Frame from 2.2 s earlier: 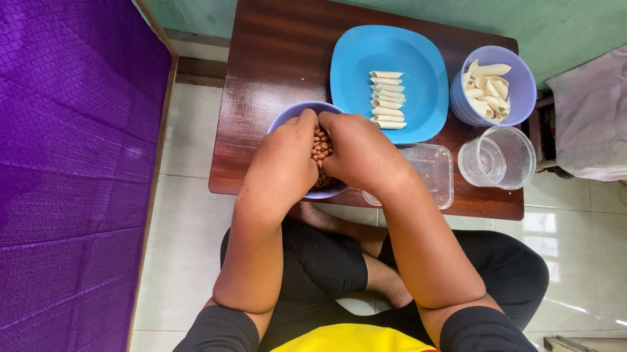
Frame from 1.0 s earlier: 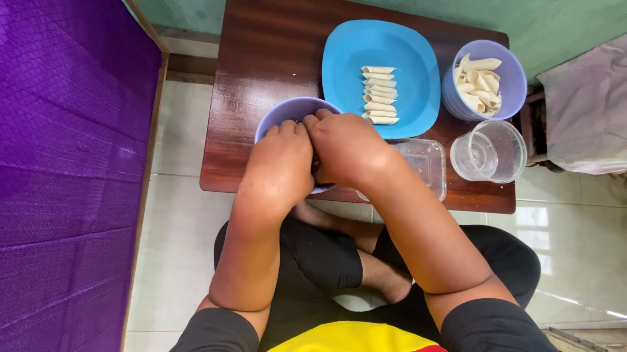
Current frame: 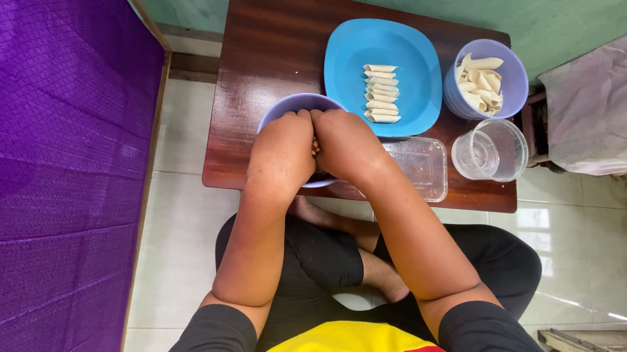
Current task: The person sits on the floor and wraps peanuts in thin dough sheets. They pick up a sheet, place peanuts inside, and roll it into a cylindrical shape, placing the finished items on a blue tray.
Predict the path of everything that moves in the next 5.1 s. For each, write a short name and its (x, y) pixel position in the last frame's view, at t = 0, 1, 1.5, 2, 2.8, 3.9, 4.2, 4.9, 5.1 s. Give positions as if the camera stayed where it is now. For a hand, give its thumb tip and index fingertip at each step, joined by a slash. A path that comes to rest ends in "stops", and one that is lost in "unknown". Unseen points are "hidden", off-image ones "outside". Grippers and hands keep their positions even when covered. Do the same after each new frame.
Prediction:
purple bowl of peanuts: (305, 141) (309, 142) (305, 143) (313, 148) stops
left hand: (304, 149)/(302, 133) (300, 155)/(311, 131) (305, 176)/(299, 125) (310, 166)/(311, 142) (308, 157)/(312, 131) (307, 168)/(308, 143) (308, 165)/(308, 144) (307, 152)/(309, 131) (304, 154)/(310, 131)
right hand: (319, 145)/(318, 136) (322, 160)/(321, 139) (321, 172)/(317, 130) (333, 165)/(331, 151) (331, 146)/(329, 134) (322, 166)/(321, 139) (325, 162)/(326, 148) (327, 155)/(323, 142) (326, 154)/(326, 143)

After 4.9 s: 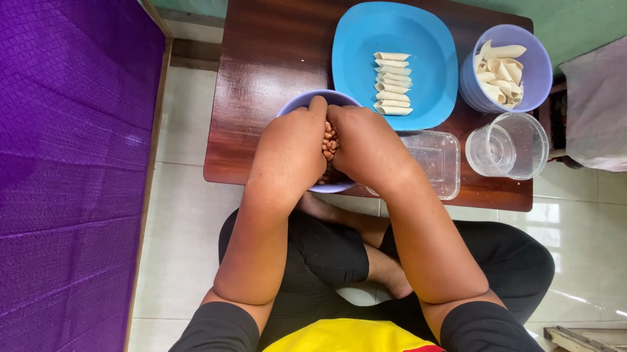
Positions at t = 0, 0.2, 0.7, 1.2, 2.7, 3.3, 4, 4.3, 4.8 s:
left hand: (311, 143)/(314, 121) (308, 145)/(315, 121) (309, 154)/(317, 125) (294, 146)/(317, 120) (288, 141)/(312, 109) (287, 141)/(311, 111) (287, 140)/(312, 111) (288, 139)/(312, 109) (311, 162)/(311, 128)
right hand: (332, 146)/(329, 134) (331, 146)/(331, 135) (334, 155)/(332, 137) (337, 176)/(316, 168) (337, 154)/(307, 134) (331, 162)/(304, 156) (333, 144)/(319, 132) (343, 183)/(323, 182) (336, 168)/(330, 134)

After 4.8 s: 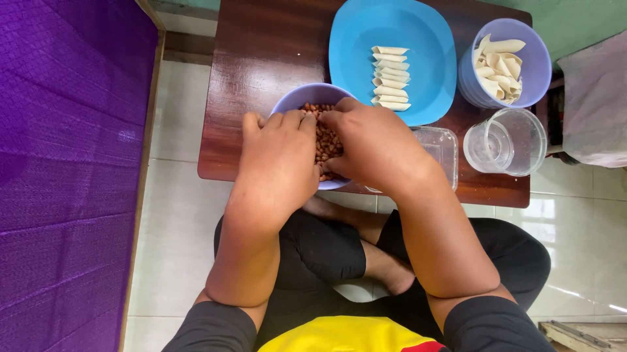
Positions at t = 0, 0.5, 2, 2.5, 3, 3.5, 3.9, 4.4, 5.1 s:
left hand: (308, 158)/(308, 123) (303, 168)/(309, 135) (309, 174)/(306, 148) (299, 132)/(311, 110) (307, 158)/(309, 136) (305, 157)/(304, 133) (302, 174)/(304, 159) (308, 173)/(310, 125) (301, 163)/(305, 143)
right hand: (334, 164)/(328, 129) (333, 165)/(328, 125) (330, 178)/(328, 142) (332, 130)/(326, 120) (334, 147)/(330, 136) (325, 159)/(322, 128) (332, 175)/(330, 164) (324, 169)/(319, 122) (332, 163)/(326, 148)

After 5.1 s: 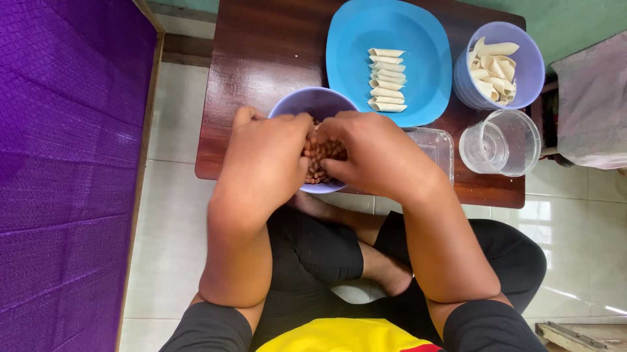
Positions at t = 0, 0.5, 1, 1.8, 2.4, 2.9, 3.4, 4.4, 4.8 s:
purple bowl of peanuts: (315, 140) (314, 139) (311, 140) (329, 135) stops
left hand: (300, 162)/(304, 142) (295, 134)/(309, 118) (288, 150)/(297, 147) (351, 171)/(355, 151) (464, 193)/(475, 174) (502, 133)/(517, 120) (494, 100)/(493, 93) (488, 83)/(466, 79) (510, 79)/(508, 73)
right hand: (331, 162)/(325, 147) (330, 131)/(319, 125) (330, 136)/(322, 124) (370, 184)/(369, 174) (514, 166)/(520, 151) (549, 117)/(543, 99) (553, 126)/(537, 98) (563, 118)/(547, 94) (580, 117)/(564, 95)

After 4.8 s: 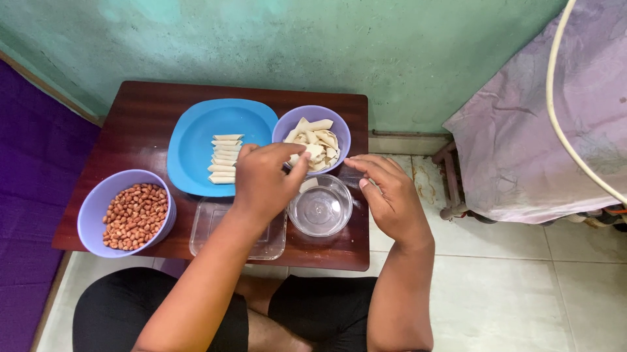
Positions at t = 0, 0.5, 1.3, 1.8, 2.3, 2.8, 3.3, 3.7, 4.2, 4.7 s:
thin square dough sheet: (308, 154) (308, 184) (327, 215) (323, 221) (326, 223) (325, 227) (324, 223) (325, 222) (322, 229) (319, 231)
left hand: (305, 155)/(305, 151) (296, 196)/(296, 179) (313, 231)/(316, 209) (313, 232)/(315, 205) (317, 237)/(318, 212) (319, 238)/(321, 216) (318, 236)/(319, 213) (316, 236)/(315, 212) (319, 227)/(305, 200) (316, 227)/(302, 208)
right hand: (363, 180)/(345, 164) (347, 192)/(343, 182) (334, 221)/(334, 226) (333, 227)/(336, 228) (333, 227)/(335, 229) (333, 230)/(336, 228) (329, 235)/(334, 236) (335, 218)/(336, 230) (331, 224)/(335, 236) (323, 238)/(332, 242)

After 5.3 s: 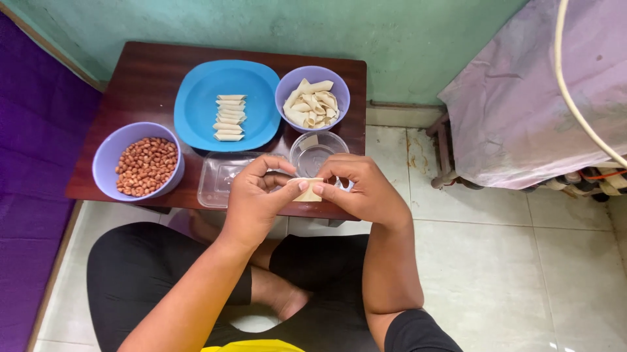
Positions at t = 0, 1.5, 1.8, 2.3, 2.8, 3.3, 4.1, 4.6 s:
thin square dough sheet: (309, 190) (252, 260) (249, 260) (248, 253) (256, 240) (252, 236) (258, 234) (243, 219)
left hand: (305, 185)/(292, 170) (235, 268)/(245, 245) (227, 270)/(237, 258) (232, 233)/(261, 257) (257, 241)/(259, 236) (247, 240)/(250, 234) (250, 244)/(249, 231) (233, 226)/(230, 213)
right hand: (313, 185)/(319, 192) (259, 260)/(263, 269) (255, 260)/(258, 261) (253, 255)/(252, 249) (268, 251)/(259, 237) (264, 248)/(275, 211) (260, 241)/(266, 225) (248, 226)/(251, 212)

